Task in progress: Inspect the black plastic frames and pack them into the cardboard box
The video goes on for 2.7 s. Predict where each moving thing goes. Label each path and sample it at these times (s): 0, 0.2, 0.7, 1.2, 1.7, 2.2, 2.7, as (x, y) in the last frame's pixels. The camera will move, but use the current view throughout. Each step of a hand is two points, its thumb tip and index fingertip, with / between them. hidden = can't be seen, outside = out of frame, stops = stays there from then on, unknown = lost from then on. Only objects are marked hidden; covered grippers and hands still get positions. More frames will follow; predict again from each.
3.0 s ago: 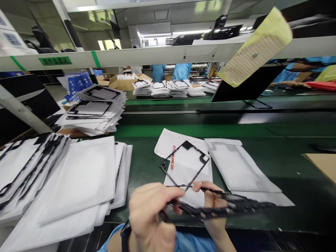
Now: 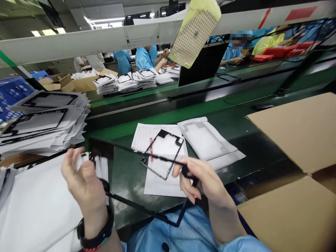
black plastic frame: (143, 181) (144, 150) (159, 165) (170, 162) (118, 183) (121, 182) (128, 189)
left hand: (94, 159)/(81, 152) (126, 166)/(122, 156) (118, 177)/(118, 171) (125, 177)/(120, 176) (124, 194)/(130, 182) (59, 208)/(81, 186) (60, 181)/(75, 178)
right hand: (185, 163)/(171, 177) (191, 148)/(182, 156) (231, 196)/(188, 156) (242, 197)/(200, 154) (174, 159)/(171, 158) (186, 158)/(181, 152) (178, 171)/(177, 179)

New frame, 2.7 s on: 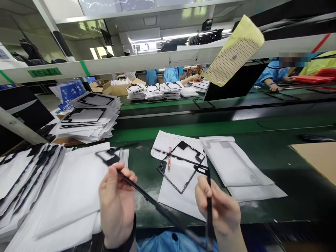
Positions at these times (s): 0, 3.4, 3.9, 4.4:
black plastic frame: hidden (218, 191) (218, 197) (178, 192)
right hand: (210, 186)/(207, 195) (204, 188)/(203, 187) (199, 188)/(193, 192) (208, 198)/(193, 191)

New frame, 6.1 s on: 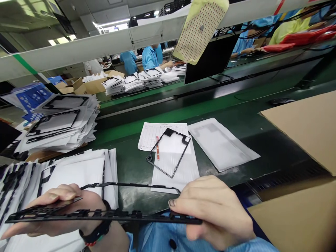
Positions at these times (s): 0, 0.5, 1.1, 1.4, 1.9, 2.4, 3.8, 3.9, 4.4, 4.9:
black plastic frame: (108, 205) (120, 190) (142, 159) (153, 162) (168, 160) (107, 178) (156, 159) (157, 157) (157, 160) (158, 161)
right hand: (190, 246)/(168, 210) (174, 196)/(161, 199) (183, 147)/(180, 156) (225, 162)/(169, 157) (256, 176)/(192, 146) (172, 157)/(171, 156) (183, 156)/(176, 160) (183, 154)/(175, 152) (199, 152)/(176, 139) (192, 149)/(175, 139)

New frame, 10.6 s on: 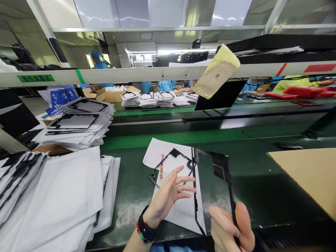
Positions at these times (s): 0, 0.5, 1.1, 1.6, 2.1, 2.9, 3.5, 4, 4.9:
black plastic frame: (214, 200) (205, 199) (199, 206) (197, 206) (172, 201) (163, 190) (149, 207) (159, 158) (184, 168)
left hand: (174, 170)/(181, 167) (170, 171)/(180, 187) (148, 200)/(150, 218) (147, 200)/(149, 218) (162, 205)/(166, 178) (130, 197)/(134, 193) (75, 199)/(114, 191) (143, 171)/(136, 163) (146, 167)/(144, 174)

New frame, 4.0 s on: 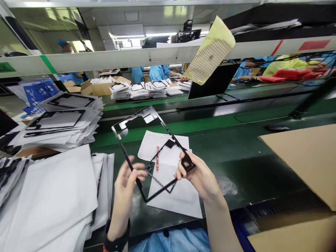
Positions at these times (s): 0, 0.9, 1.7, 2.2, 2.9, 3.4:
black plastic frame: (152, 153) (178, 162) (126, 178) (123, 173) (140, 175) (163, 172)
left hand: (136, 167)/(128, 160) (137, 164)/(134, 172) (136, 178)/(141, 180) (131, 165)/(136, 168) (130, 179)/(136, 186) (126, 172)/(119, 176)
right hand: (189, 150)/(182, 158) (238, 180)/(205, 153) (190, 174)/(180, 190) unknown

